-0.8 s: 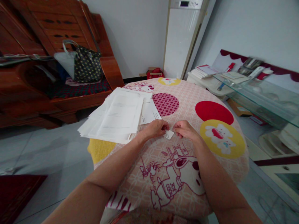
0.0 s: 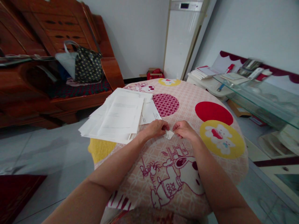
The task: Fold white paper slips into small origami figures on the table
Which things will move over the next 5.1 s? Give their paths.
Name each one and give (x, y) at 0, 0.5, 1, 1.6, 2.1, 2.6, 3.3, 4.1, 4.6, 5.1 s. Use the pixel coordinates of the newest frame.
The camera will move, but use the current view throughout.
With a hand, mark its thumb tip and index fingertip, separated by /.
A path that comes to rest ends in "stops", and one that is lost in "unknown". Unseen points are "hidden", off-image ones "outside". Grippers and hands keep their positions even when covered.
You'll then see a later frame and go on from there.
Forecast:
small white origami figure: (169, 134) (168, 135) (168, 135) (168, 134) (169, 128) (171, 124) (169, 124) (168, 134) stops
left hand: (163, 132)/(167, 131) (163, 132)/(167, 132) (165, 133)/(167, 132) (165, 131)/(167, 130) (166, 126)/(169, 124) (168, 126)/(168, 125) (164, 126)/(165, 126) (161, 135)/(164, 137) (162, 135)/(163, 136) (161, 135)/(161, 135)
right hand: (174, 132)/(172, 132) (169, 133)/(172, 132) (169, 132)/(172, 132) (169, 133)/(172, 133) (170, 128)/(173, 132) (170, 129)/(171, 130) (172, 126)/(174, 129) (172, 138)/(171, 138) (172, 137)/(172, 138) (172, 135)/(172, 137)

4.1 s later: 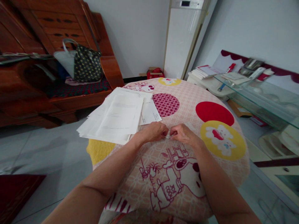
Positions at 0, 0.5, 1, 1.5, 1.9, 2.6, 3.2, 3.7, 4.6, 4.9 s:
right hand: (172, 139)/(171, 138) (173, 137)/(172, 138) (173, 136)/(172, 138) (173, 134)/(173, 137) (173, 134)/(173, 137) (172, 133)/(173, 136) (172, 135)/(172, 135) (172, 134)/(174, 134) (168, 133)/(173, 135) (168, 134)/(174, 135)

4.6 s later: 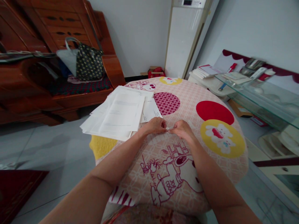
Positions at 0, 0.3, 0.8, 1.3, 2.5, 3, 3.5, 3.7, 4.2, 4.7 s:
small white origami figure: (168, 129) (168, 130) (168, 130) (169, 126) (172, 120) (171, 120) (169, 120) (170, 120) (170, 120) (170, 127)
left hand: (165, 131)/(164, 131) (163, 131)/(164, 130) (165, 130)/(165, 129) (171, 124)/(166, 125) (175, 126)/(168, 128) (176, 124)/(166, 126) (170, 117)/(166, 121) (171, 119)/(167, 119) (170, 122)/(167, 117) (166, 126)/(169, 126)
right hand: (169, 131)/(174, 133) (168, 131)/(174, 133) (169, 132)/(174, 132) (172, 127)/(175, 131) (172, 122)/(175, 127) (174, 119)/(176, 128) (173, 120)/(170, 121) (172, 121)/(169, 118) (173, 121)/(172, 116) (173, 126)/(171, 125)

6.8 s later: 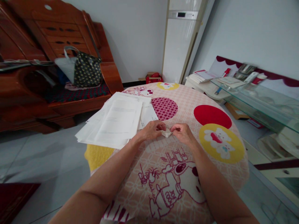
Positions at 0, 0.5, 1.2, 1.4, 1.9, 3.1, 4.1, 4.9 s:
small white origami figure: (166, 133) (167, 132) (167, 133) (168, 134) (167, 133) (181, 117) (185, 106) (186, 105)
left hand: (160, 133)/(165, 132) (159, 133)/(164, 130) (161, 134)/(165, 130) (162, 134)/(167, 131) (158, 133)/(165, 133) (159, 127)/(164, 120) (158, 127)/(160, 123) (153, 123)/(153, 124)
right hand: (174, 132)/(171, 133) (176, 132)/(170, 131) (176, 134)/(170, 132) (176, 134)/(170, 134) (174, 134)/(172, 134) (185, 121)/(185, 126) (183, 113)/(182, 109) (172, 127)/(170, 125)

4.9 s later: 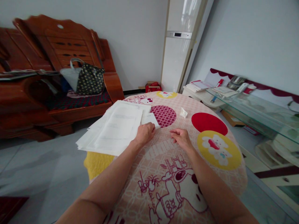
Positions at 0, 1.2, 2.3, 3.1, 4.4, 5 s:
white rectangular paper slip: (150, 120) (170, 135) stops
left hand: (153, 129)/(153, 131) (160, 135)/(159, 135) (158, 135)/(154, 123) (158, 134)/(155, 124) (165, 142)/(172, 138) (165, 142)/(171, 136)
right hand: (171, 134)/(169, 132) (178, 136)/(180, 139) (176, 133)/(177, 130) (176, 133)/(177, 131) (174, 137)/(171, 139) (176, 143)/(175, 143)

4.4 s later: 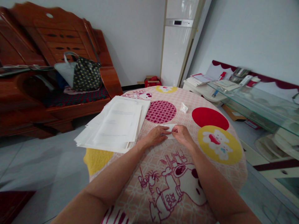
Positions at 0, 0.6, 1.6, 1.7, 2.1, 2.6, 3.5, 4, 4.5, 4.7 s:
white rectangular paper slip: (169, 131) (169, 131) (169, 131) (169, 131) (169, 132) (170, 131) (166, 129) (166, 138) (167, 131) (166, 130)
left hand: (165, 137)/(171, 134) (165, 137)/(171, 132) (159, 138)/(168, 132) (155, 138)/(168, 133) (158, 140)/(168, 133) (159, 137)/(166, 135) (167, 137)/(166, 139) (163, 134)/(168, 135) (163, 125)/(162, 133) (162, 133)/(163, 125)
right hand: (174, 133)/(171, 134) (176, 138)/(175, 138) (172, 137)/(172, 137) (172, 138)/(172, 138) (176, 130)/(177, 131) (177, 131)/(178, 131) (174, 135)/(168, 132) (176, 139)/(170, 139) (174, 134)/(175, 137) (173, 133)/(174, 134)

